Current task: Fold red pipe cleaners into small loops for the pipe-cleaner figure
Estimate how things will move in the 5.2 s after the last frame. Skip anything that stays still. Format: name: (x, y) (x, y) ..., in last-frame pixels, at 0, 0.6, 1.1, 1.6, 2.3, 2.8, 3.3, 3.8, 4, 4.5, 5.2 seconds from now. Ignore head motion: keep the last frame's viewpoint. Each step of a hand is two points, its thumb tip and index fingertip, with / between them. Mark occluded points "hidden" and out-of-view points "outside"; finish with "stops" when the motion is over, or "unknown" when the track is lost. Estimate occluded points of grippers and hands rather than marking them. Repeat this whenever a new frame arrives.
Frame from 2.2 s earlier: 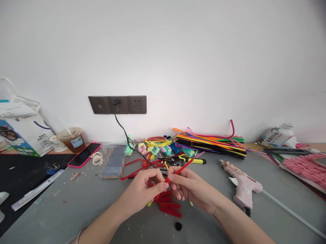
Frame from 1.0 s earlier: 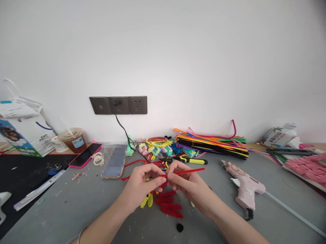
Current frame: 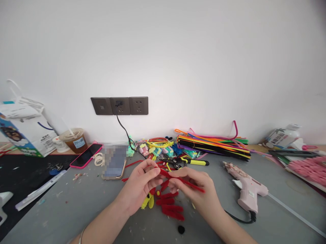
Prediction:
red pipe cleaner: (176, 178) (176, 171) (169, 193) (172, 194) (169, 191) (167, 191) (164, 181) (163, 175) (165, 174) (166, 176) (166, 176)
left hand: (163, 167)/(156, 170) (168, 174)/(164, 177) (174, 193)/(170, 196) (175, 192)/(174, 200) (177, 187)/(172, 190) (175, 185)/(164, 190) (165, 170)/(158, 176) (163, 167)/(157, 168) (165, 171)/(161, 171) (162, 175)/(163, 178) (162, 176)/(164, 178)
right hand: (170, 178)/(169, 178) (175, 169)/(174, 170) (167, 188)/(171, 196) (169, 183)/(174, 194) (167, 177)/(170, 182) (169, 176)/(171, 179) (170, 181)/(163, 181) (167, 182)/(158, 170) (171, 177)/(162, 170) (170, 175)/(165, 175) (167, 175)/(167, 180)

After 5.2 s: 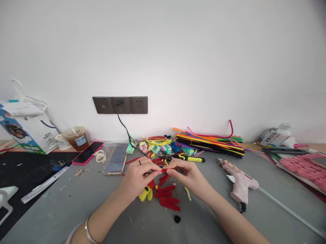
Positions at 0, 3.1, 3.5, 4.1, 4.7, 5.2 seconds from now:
red pipe cleaner: (164, 171) (164, 178) stops
red pipe cleaner: hidden (143, 157) (140, 154) (59, 138) (192, 129) (187, 149)
left hand: (160, 170)/(162, 172) (139, 158)/(141, 157) (138, 154)/(139, 156) (100, 135)/(101, 142) (146, 158)/(150, 156) (161, 181)/(163, 179)

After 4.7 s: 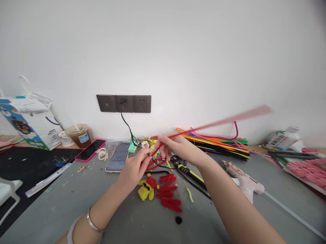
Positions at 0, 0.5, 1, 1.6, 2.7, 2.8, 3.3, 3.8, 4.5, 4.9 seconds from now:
red pipe cleaner: (166, 178) (167, 178) (165, 168) (159, 164) (161, 160) (161, 160) (164, 161) (165, 166) (166, 173) (165, 167)
red pipe cleaner: (196, 129) (190, 149) (193, 151) (190, 157) (190, 155) (189, 155) (188, 154) (187, 156) (181, 157) (177, 150)
left hand: (148, 157)/(153, 155) (163, 180)/(165, 179) (159, 169)/(161, 170) (159, 165)/(157, 165) (161, 161)/(159, 158) (161, 160)/(160, 158) (159, 157)/(157, 162) (160, 157)/(157, 161) (163, 162)/(161, 166) (162, 159)/(159, 162)
right hand: (155, 137)/(156, 150) (179, 148)/(182, 154) (172, 155)/(174, 157) (166, 158)/(168, 163) (167, 159)/(169, 162) (167, 159)/(169, 162) (169, 159)/(169, 162) (171, 166)/(170, 170) (171, 173)/(173, 180) (170, 165)/(172, 171)

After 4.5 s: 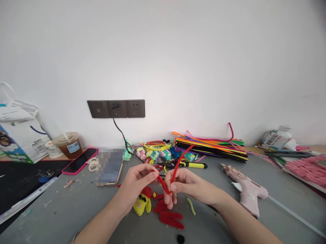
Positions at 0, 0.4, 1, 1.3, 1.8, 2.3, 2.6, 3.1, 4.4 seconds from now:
red pipe cleaner: (163, 184) (161, 177) (159, 178) (167, 193) stops
red pipe cleaner: (178, 163) (174, 157) (180, 164) (181, 166) (174, 159) (187, 161) (192, 163) (196, 158) (193, 180)
left hand: (159, 170)/(157, 175) (157, 167)/(155, 170) (159, 170)/(158, 165) (164, 175)/(162, 179) (168, 184)/(165, 194) (170, 190)/(167, 198) (165, 182)/(164, 184) (157, 176)/(157, 182) (159, 171)/(154, 175)
right hand: (168, 184)/(171, 191) (167, 174)/(169, 180) (168, 176)/(170, 178) (163, 178)/(166, 178) (166, 174)/(167, 177) (167, 177)/(171, 175) (166, 169)/(172, 169) (167, 167)/(169, 165) (158, 177)/(164, 178)

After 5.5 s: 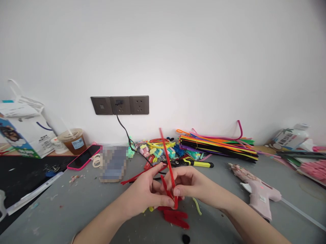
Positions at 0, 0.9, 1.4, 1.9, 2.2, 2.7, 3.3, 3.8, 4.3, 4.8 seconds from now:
red pipe cleaner: (171, 171) (185, 159) (188, 166) (185, 161) (185, 157) (185, 156) (187, 156) (185, 158) (180, 157) (182, 158)
left hand: (177, 203)/(165, 164) (169, 174)/(166, 178) (163, 167)/(159, 169) (169, 178)/(159, 184) (169, 174)/(166, 177) (171, 175)/(166, 183) (162, 176)/(162, 178) (160, 178)/(162, 182) (157, 179)/(160, 188) (161, 176)/(164, 185)
right hand: (170, 192)/(170, 192) (169, 173)/(169, 173) (168, 171)/(168, 176) (168, 178)/(170, 178) (168, 169)/(169, 170) (169, 168)/(169, 169) (167, 168)/(167, 169) (164, 171)/(166, 174) (166, 169)/(165, 167) (168, 167)/(169, 168)

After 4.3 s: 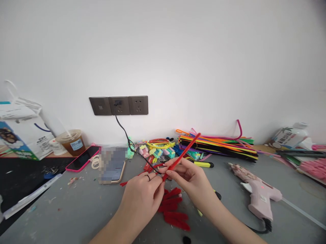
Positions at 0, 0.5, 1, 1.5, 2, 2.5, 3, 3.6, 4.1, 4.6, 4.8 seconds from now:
red pipe cleaner: (180, 158) (182, 159) (197, 176) (187, 177) (183, 172) (189, 182) (185, 186) (187, 184) (183, 191) (178, 186) (178, 185)
left hand: (157, 180)/(160, 189) (161, 177)/(163, 186) (166, 170)/(166, 178) (164, 171)/(161, 171) (164, 170)/(159, 176) (167, 171)/(165, 179) (169, 174)/(166, 186) (178, 189)/(173, 199) (185, 207)/(182, 216) (184, 201)/(176, 208) (186, 201)/(179, 206)
right hand: (166, 170)/(165, 168) (167, 168)/(169, 169) (172, 170)/(174, 175) (166, 176)/(167, 177) (168, 172)/(172, 175) (170, 174)/(173, 183) (168, 185)/(169, 186) (182, 191)/(183, 195) (180, 198)/(179, 198) (175, 185)/(175, 186) (175, 185)/(176, 187)

